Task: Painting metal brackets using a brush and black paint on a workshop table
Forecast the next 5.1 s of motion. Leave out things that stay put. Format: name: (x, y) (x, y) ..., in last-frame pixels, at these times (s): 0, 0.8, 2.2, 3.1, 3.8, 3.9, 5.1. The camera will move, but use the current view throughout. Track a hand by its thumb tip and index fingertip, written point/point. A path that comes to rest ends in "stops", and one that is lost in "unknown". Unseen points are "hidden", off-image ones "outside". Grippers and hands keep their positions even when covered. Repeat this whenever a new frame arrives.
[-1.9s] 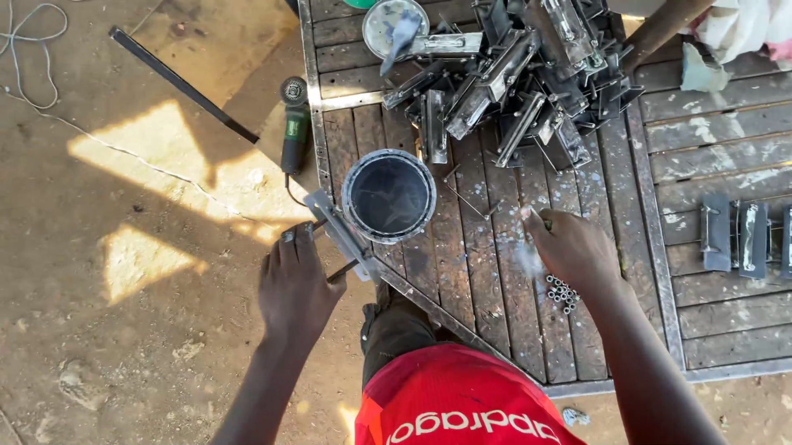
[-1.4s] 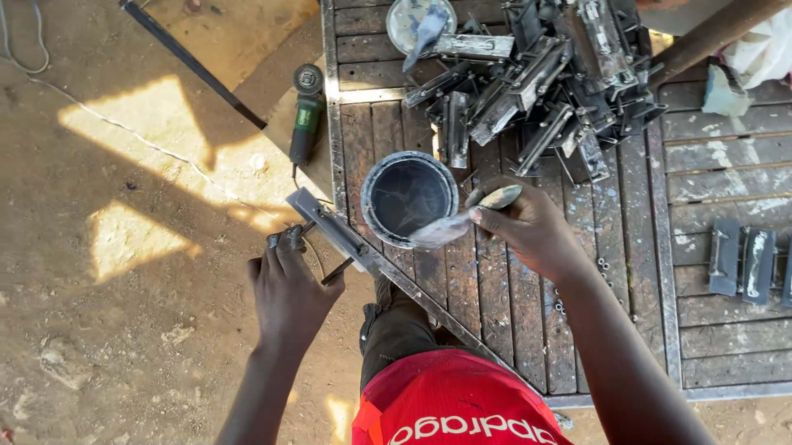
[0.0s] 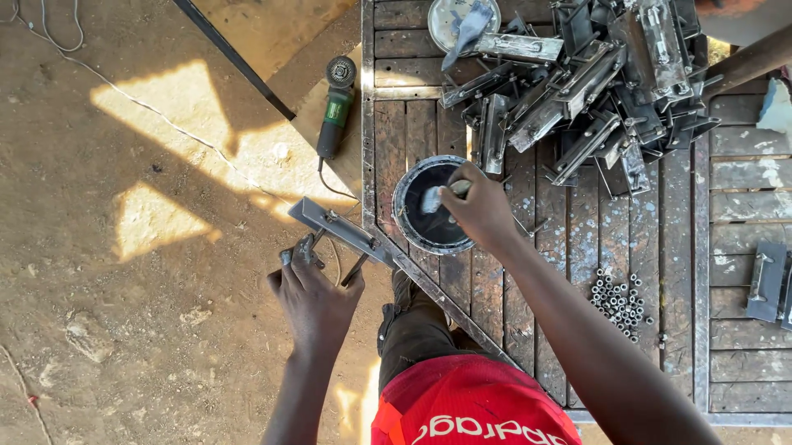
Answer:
paintbrush with grey-coated bristles: (445, 194) (505, 247) (550, 255) (546, 266) (556, 281) (578, 282) (549, 232)
grey painted metal bracket with two bolts: (343, 232) (410, 211) (429, 232) (440, 212) (460, 216) (458, 219) (409, 301)
left hand: (360, 267)/(303, 244) (414, 254)/(374, 222) (445, 238)/(388, 218) (459, 222)/(397, 185) (469, 233)/(414, 192) (467, 239)/(413, 194) (392, 302)/(396, 312)
right hand: (445, 192)/(449, 190) (532, 243)/(531, 244) (562, 261)/(559, 255) (552, 281)/(550, 276) (554, 291)/(554, 283) (585, 289)/(583, 287) (524, 222)/(521, 226)

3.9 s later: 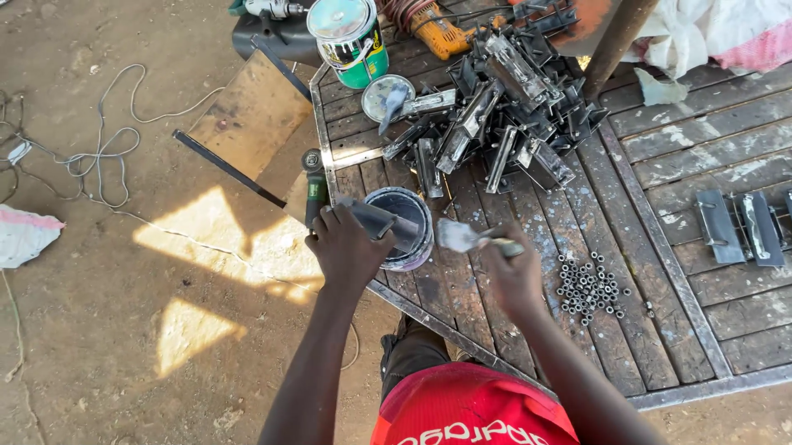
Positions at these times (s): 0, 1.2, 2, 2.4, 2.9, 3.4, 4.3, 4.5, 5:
paintbrush with grey-coated bristles: (478, 241) (497, 232) (498, 229) (495, 232) (494, 235) (515, 227) (663, 263) (724, 264) (636, 246)
grey painted metal bracket with two bolts: (381, 222) (382, 319) (427, 219) (445, 213) (454, 210) (476, 224) (611, 235) (663, 229) (685, 207)
left hand: (393, 236)/(341, 212) (361, 315)/(369, 326) (414, 210)/(425, 231) (429, 205)/(445, 229) (446, 203)/(459, 228) (463, 219)/(472, 239) (512, 241)/(511, 257) (491, 240)/(497, 254) (500, 228)/(502, 243)
right hand: (485, 245)/(484, 244) (473, 229)/(474, 234) (493, 236)/(493, 226) (490, 230)/(489, 223) (480, 234)/(479, 224) (485, 241)/(497, 206) (617, 249)/(631, 246) (665, 228)/(681, 237) (688, 212)/(704, 202)

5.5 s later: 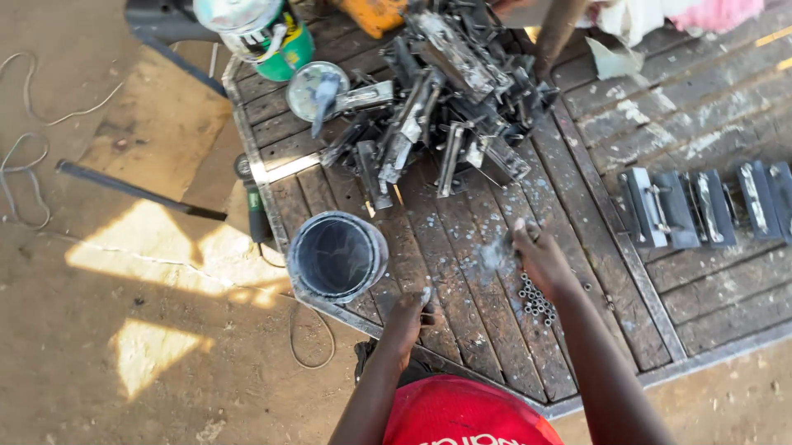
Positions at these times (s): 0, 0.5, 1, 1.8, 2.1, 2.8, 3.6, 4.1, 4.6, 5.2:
paintbrush with grey-coated bristles: (510, 247) (476, 272) (474, 255) (454, 246) (454, 279) (474, 279) (459, 311) (489, 289) (492, 334) (497, 327)
long metal angle bracket with holes: (410, 125) (410, 125) (424, 101) (433, 246) (436, 257) (429, 296) (447, 287) (443, 294) (468, 288) (465, 273)
left hand: (427, 292)/(431, 305) (333, 282)/(344, 283) (413, 102)/(399, 103) (417, 211)/(407, 218) (424, 252)/(416, 247) (408, 288)/(405, 278) (441, 298)/(439, 297) (430, 300)/(435, 293) (433, 300)/(449, 302) (428, 306)/(433, 320)
right hand: (517, 229)/(509, 248) (489, 249)/(481, 259) (460, 237)/(457, 261) (418, 250)/(428, 246) (428, 286)/(440, 284) (452, 290)/(470, 269) (445, 322)/(459, 311) (465, 295)/(477, 279) (472, 279)/(477, 282) (477, 279)/(486, 280)

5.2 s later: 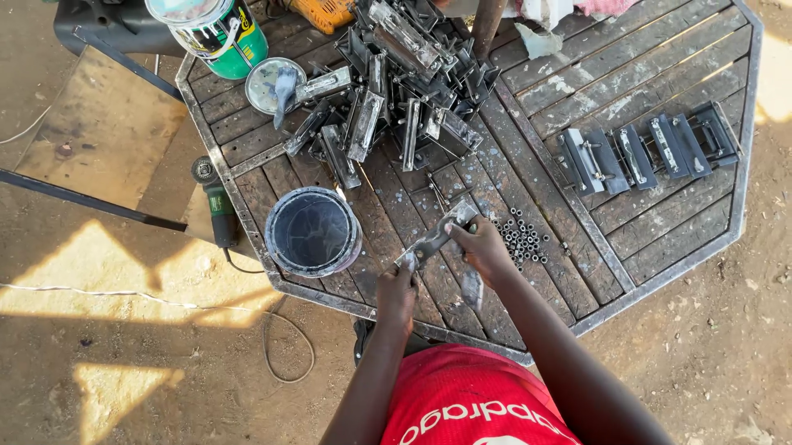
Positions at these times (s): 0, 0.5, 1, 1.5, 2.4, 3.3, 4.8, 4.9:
paintbrush with grey-coated bristles: (471, 269) (485, 238) (432, 241) (289, 233) (291, 225) (285, 222) (291, 220) (284, 224)
long metal angle bracket with holes: (436, 237) (381, 232) (268, 241) (213, 255) (187, 221) (193, 220) (272, 236) (267, 241)
left hand: (406, 263)/(413, 275) (353, 254)/(361, 265) (240, 276)/(255, 279) (194, 290)/(206, 291) (156, 238)/(168, 236) (166, 240)/(176, 237) (237, 248)/(248, 244) (238, 247)/(248, 243)
right hand: (448, 228)/(456, 230) (471, 237)/(482, 249) (438, 244)/(438, 231) (289, 230)/(285, 222) (282, 224)/(296, 214) (277, 221)/(295, 213) (313, 203)/(315, 213) (304, 207)/(307, 215)

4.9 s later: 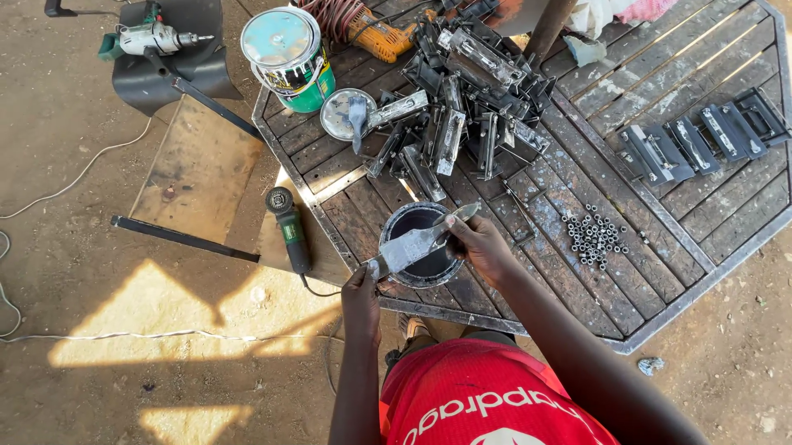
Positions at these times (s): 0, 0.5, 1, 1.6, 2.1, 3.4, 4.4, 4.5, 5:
paintbrush with grey-coated bristles: (428, 236) (461, 223) (462, 221) (462, 232) (427, 241) (472, 218) (439, 202) (430, 205) (475, 209)
long metal angle bracket with holes: (398, 256) (397, 253) (387, 253) (391, 254) (397, 255) (410, 242) (424, 234) (423, 232) (405, 245)
left hand: (373, 265)/(380, 260) (355, 271)/(360, 264) (347, 271)/(350, 263) (352, 266)/(357, 260) (369, 261)/(376, 255) (380, 261)/(384, 261) (395, 246)/(406, 242) (393, 244)/(406, 241) (375, 252)/(382, 253)
right hand: (450, 219)/(448, 226) (489, 212)/(485, 221) (487, 209)/(484, 217) (488, 221)/(485, 230) (444, 224)/(442, 232) (497, 202)/(493, 212) (462, 178)/(461, 192) (454, 182)/(453, 196) (492, 195)/(491, 208)

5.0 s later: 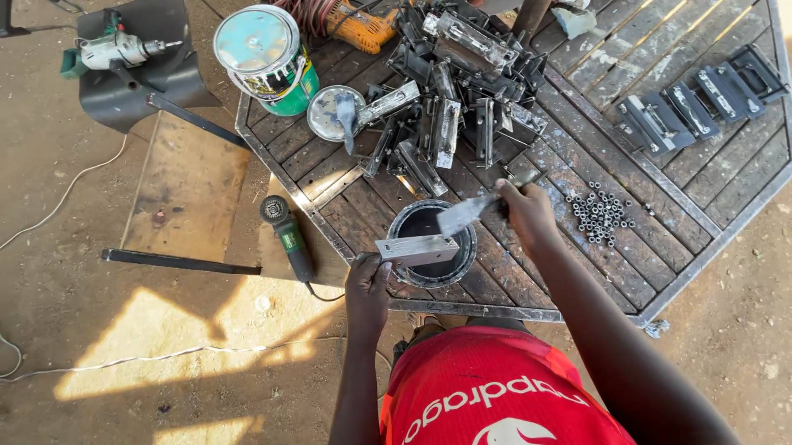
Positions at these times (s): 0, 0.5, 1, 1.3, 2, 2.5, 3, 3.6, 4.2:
paintbrush with grey-coated bristles: (483, 203) (480, 209) (460, 207) (440, 218) (437, 221) (479, 214) (490, 209) (496, 229) (498, 234)
long metal angle bracket with holes: (417, 250) (406, 250) (413, 252) (416, 249) (428, 250) (401, 244) (405, 249) (418, 233) (424, 252)
left hand: (387, 261)/(394, 261) (373, 266)/(380, 264) (384, 265)/(390, 264) (385, 264)/(394, 261) (397, 265)/(403, 264) (368, 268)/(372, 260) (369, 274)/(369, 264) (385, 257)/(371, 255) (414, 255)/(407, 250)
right hand: (500, 188)/(499, 200) (501, 193)/(501, 203) (480, 186)/(478, 195) (460, 194)/(459, 203) (458, 197)/(455, 206) (504, 199)/(503, 210) (507, 198)/(505, 205) (475, 237)/(461, 226) (438, 266)/(437, 254)

